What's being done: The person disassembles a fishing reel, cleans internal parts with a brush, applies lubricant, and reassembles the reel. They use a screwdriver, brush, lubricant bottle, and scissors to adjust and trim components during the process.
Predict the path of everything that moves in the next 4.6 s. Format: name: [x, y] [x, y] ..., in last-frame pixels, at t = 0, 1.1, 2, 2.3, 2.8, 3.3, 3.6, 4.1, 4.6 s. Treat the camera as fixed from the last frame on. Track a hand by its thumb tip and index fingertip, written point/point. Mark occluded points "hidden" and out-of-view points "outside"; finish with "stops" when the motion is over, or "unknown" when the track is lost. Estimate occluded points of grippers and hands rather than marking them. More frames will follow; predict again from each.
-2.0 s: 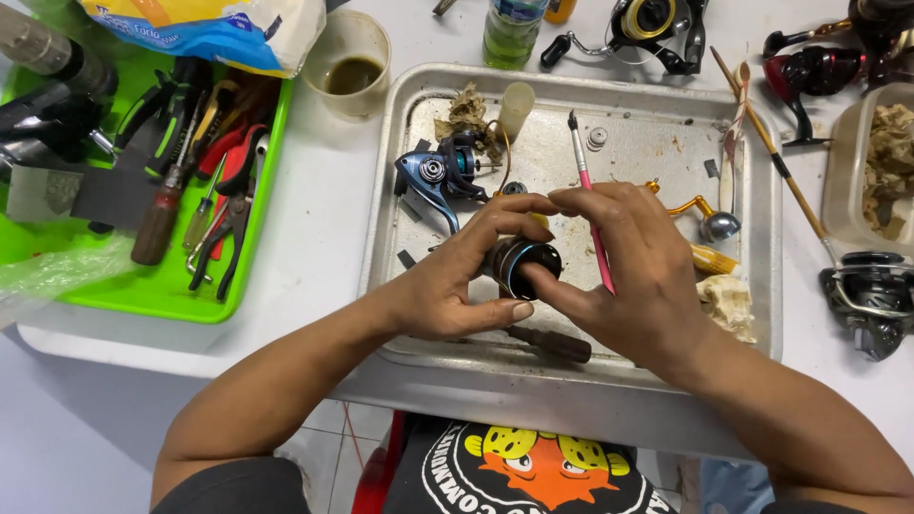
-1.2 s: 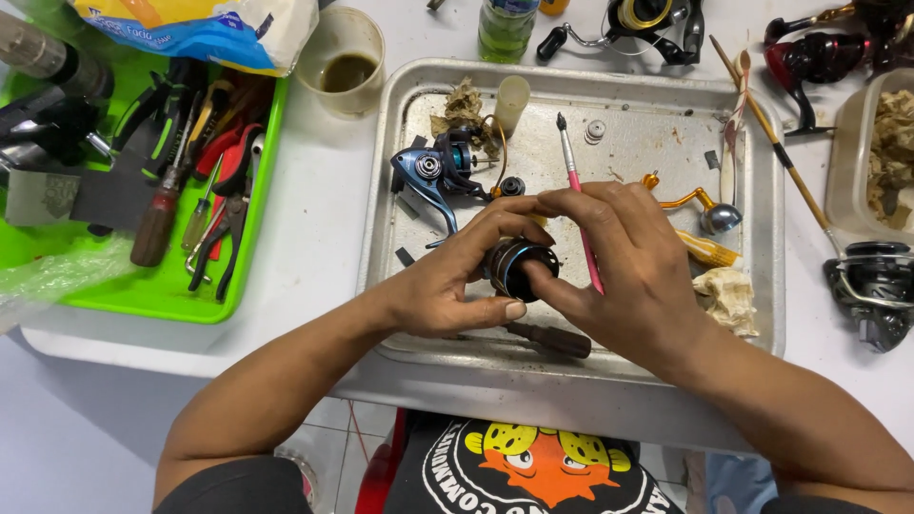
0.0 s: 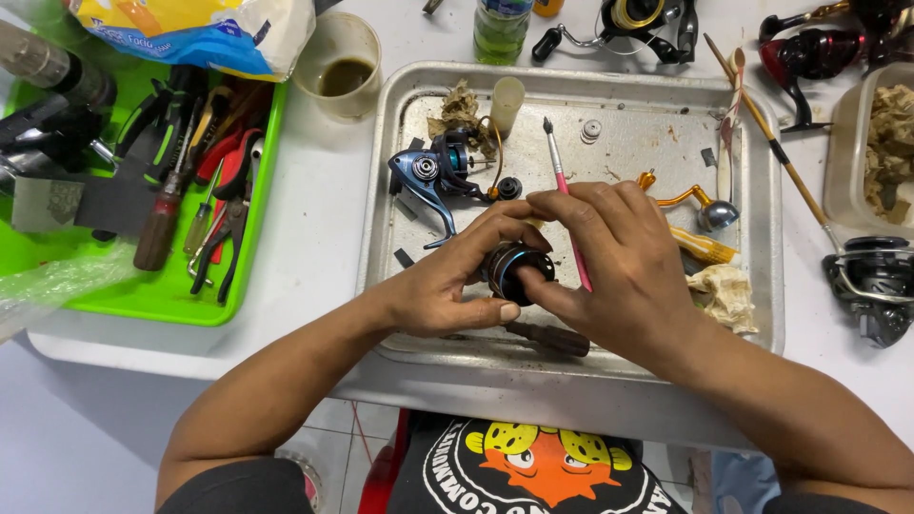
metal reel spool with blue rim: [518, 271] [517, 271] [516, 270] [516, 270] [518, 272] [517, 273] [517, 273] [493, 234] [473, 221]
pink-handled brush: [566, 198] [569, 196] [564, 199] [563, 200] [562, 203] [563, 201] [562, 201] [674, 120] [599, 142]
left hand: [518, 307]/[545, 249] [517, 307]/[543, 251] [516, 304]/[542, 250] [516, 307]/[542, 252] [517, 308]/[543, 255] [517, 309]/[542, 256] [516, 308]/[543, 252] [490, 274]/[513, 204] [467, 261]/[492, 182]
right hand: [522, 253]/[539, 197] [523, 255]/[539, 198] [522, 254]/[537, 199] [521, 257]/[535, 200] [521, 259]/[535, 202] [520, 261]/[534, 202] [523, 258]/[535, 200] [660, 168]/[651, 83] [601, 161]/[590, 150]

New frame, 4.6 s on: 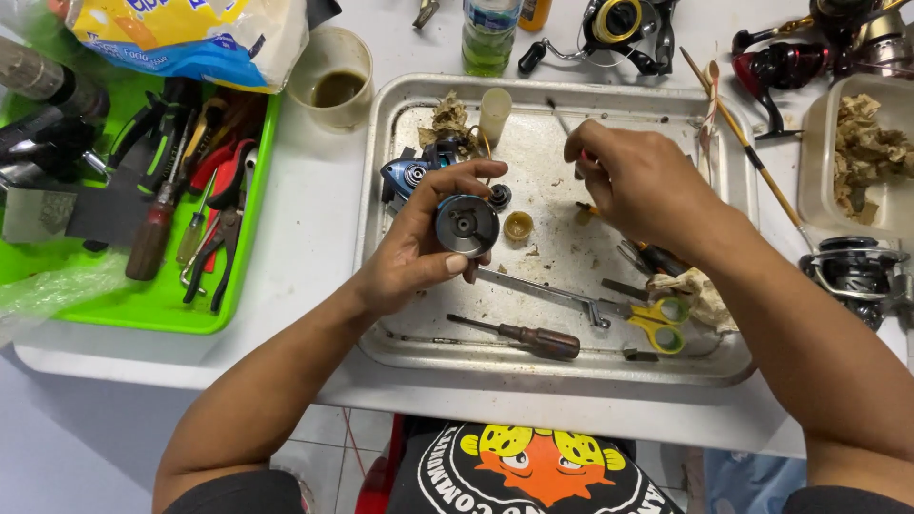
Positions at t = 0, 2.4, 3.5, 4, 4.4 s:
metal reel spool with blue rim: [466, 226] [463, 237] [543, 305] [550, 320] [545, 319]
pink-handled brush: [584, 150] [566, 209] stops
crumpled stained white tissue: [695, 297] [695, 297] [592, 248] [614, 267] [644, 281]
left hand: [460, 264]/[483, 188] [456, 274]/[483, 177] [520, 340]/[587, 242] [522, 350]/[601, 255] [529, 353]/[594, 247]

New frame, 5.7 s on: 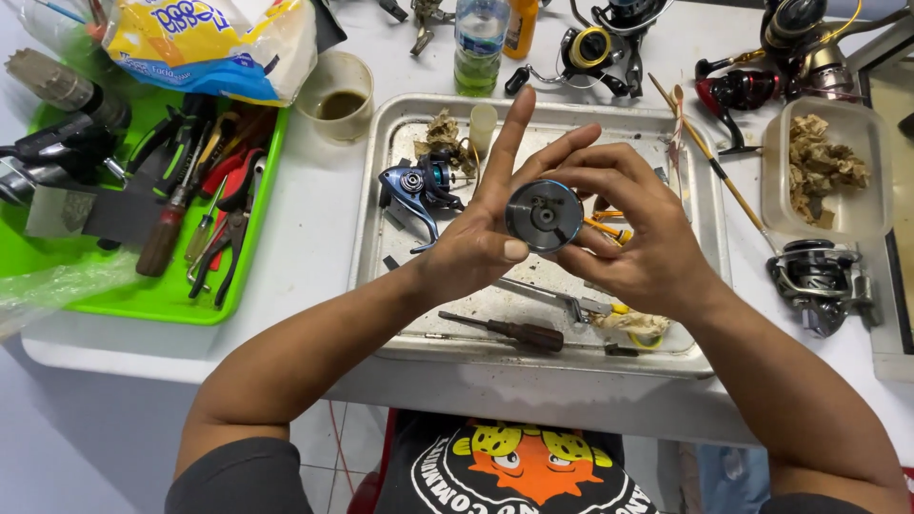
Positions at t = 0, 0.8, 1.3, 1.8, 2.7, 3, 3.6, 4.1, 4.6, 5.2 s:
metal reel spool with blue rim: [544, 214] [614, 183] [607, 188] [608, 189] [690, 168] [656, 180] [635, 182] [598, 179] [555, 194] [512, 214]
blue fishing reel body with gold bail: [424, 183] [430, 185] [433, 185] [428, 191] [547, 175] [554, 196] [554, 194] [551, 185] [516, 194] [470, 210]
left hand: [527, 249]/[530, 93] [457, 211]/[448, 144] [457, 220]/[444, 143] [444, 233]/[448, 153] [561, 221]/[580, 100] [562, 233]/[579, 131] [552, 221]/[579, 130] [565, 213]/[586, 124] [536, 232]/[545, 146] [500, 254]/[485, 167]
right hand: [550, 245]/[552, 178] [616, 223]/[634, 164] [614, 229]/[627, 173] [615, 231]/[628, 175] [705, 211]/[703, 127] [686, 217]/[667, 142] [662, 223]/[646, 147] [637, 190]/[609, 173] [584, 203]/[586, 190] [531, 279]/[542, 196]

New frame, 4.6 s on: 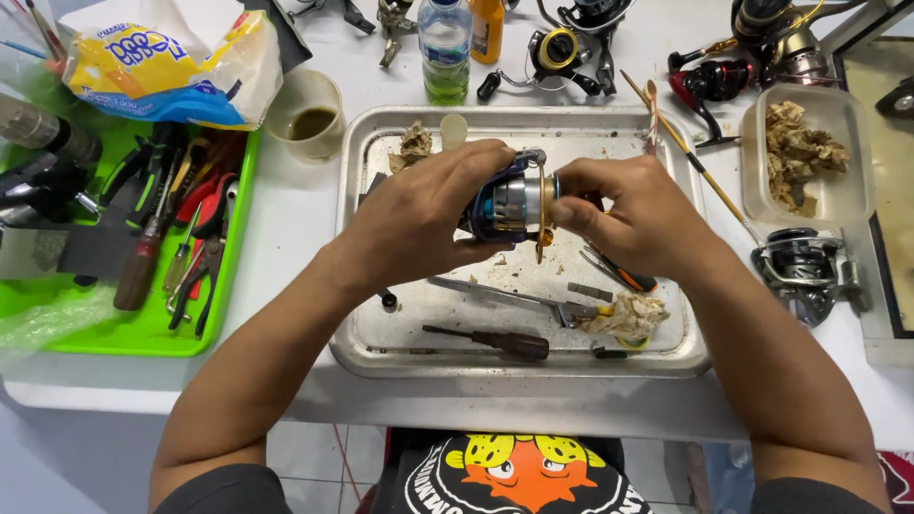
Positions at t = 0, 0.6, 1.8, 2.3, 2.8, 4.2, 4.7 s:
metal reel spool with blue rim: [523, 203] [480, 226] [470, 214] [471, 208] [473, 207] [444, 162] [445, 166]
blue fishing reel body with gold bail: [486, 204] [439, 223] [429, 212] [430, 210] [433, 209] [403, 188] [402, 190]
crumpled stained white tissue: [628, 316] [628, 316] [628, 316] [628, 316] [628, 316] [617, 319] [648, 237]
left hand: [508, 241]/[506, 156] [473, 265]/[447, 181] [464, 245]/[433, 168] [468, 244]/[440, 170] [468, 242]/[439, 170] [451, 220]/[402, 153] [451, 225]/[400, 156]
right hand: [552, 210]/[556, 195] [502, 292]/[508, 206] [561, 283]/[532, 140] [564, 257]/[547, 121] [584, 252]/[549, 117] [648, 331]/[652, 312] [682, 258]/[688, 232]

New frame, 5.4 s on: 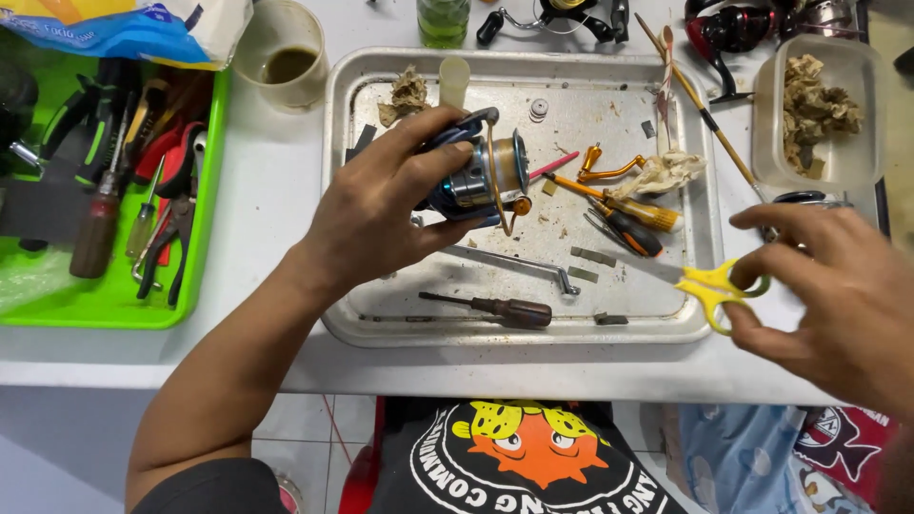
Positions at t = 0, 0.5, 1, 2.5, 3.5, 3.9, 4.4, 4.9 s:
metal reel spool with blue rim: [494, 167] [517, 183] [517, 185] [534, 221] [544, 255] [523, 205] [515, 193] [523, 201]
blue fishing reel body with gold bail: [453, 178] [468, 186] [470, 186] [488, 226] [494, 252] [472, 213] [470, 201] [480, 202]
yellow-handled scissors: [700, 283] [610, 228] [600, 224] [620, 276] [620, 276] [620, 276] [623, 278] [705, 267]
left hand: [483, 218]/[462, 153] [476, 195]/[484, 180] [485, 191]/[489, 190] [506, 251]/[504, 207] [506, 294]/[520, 229] [492, 263]/[495, 182] [488, 233]/[491, 177] [485, 235]/[494, 191]
right hand: [723, 309]/[738, 283] [654, 275]/[680, 240] [640, 275]/[680, 242] [620, 267]/[652, 210] [604, 172]/[583, 194] [696, 67]/[684, 99] [654, 302]/[665, 284] [733, 307]/[730, 278]

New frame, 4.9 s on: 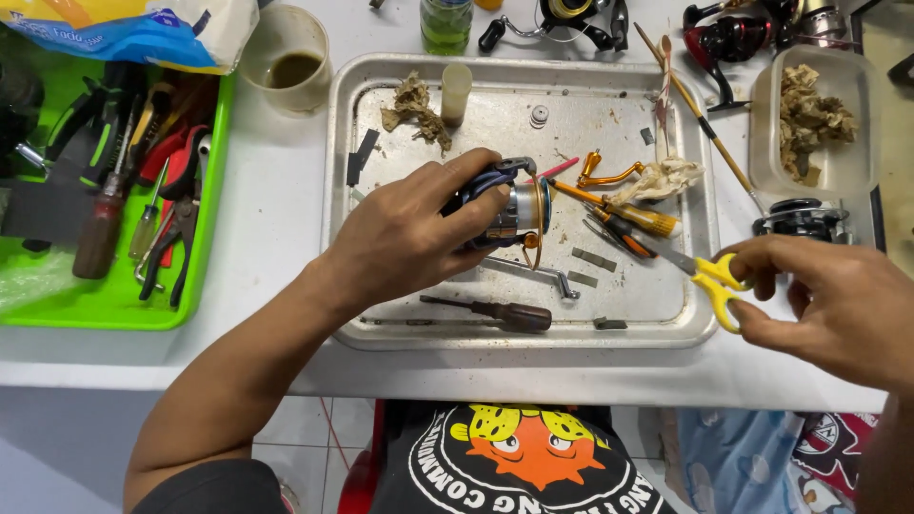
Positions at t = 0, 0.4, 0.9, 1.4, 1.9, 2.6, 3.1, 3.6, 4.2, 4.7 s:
metal reel spool with blue rim: [524, 207] [529, 213] [531, 215] [539, 224] [541, 226] [540, 225] [541, 228] [490, 170] [471, 142] [468, 144]
blue fishing reel body with gold bail: [481, 207] [488, 209] [490, 210] [501, 216] [501, 219] [500, 218] [501, 221] [442, 181] [415, 165] [409, 164]
yellow-handled scissors: [703, 273] [609, 243] [603, 245] [623, 263] [609, 258] [607, 255] [608, 262] [642, 282] [637, 290] [637, 290]
left hand: [486, 240]/[496, 196] [483, 212]/[502, 207] [481, 208]/[505, 212] [489, 212]/[515, 221] [495, 215]/[517, 224] [494, 217]/[516, 221] [493, 219]/[516, 220] [474, 225]/[461, 147] [458, 215]/[425, 118] [458, 217]/[421, 117]
right hand: [730, 313]/[728, 284] [641, 294]/[656, 255] [638, 292]/[655, 256] [651, 297]/[669, 276] [638, 299]/[650, 273] [636, 296]/[662, 271] [638, 305]/[661, 272] [669, 313]/[677, 274] [570, 224]/[551, 216] [687, 141]/[692, 137]

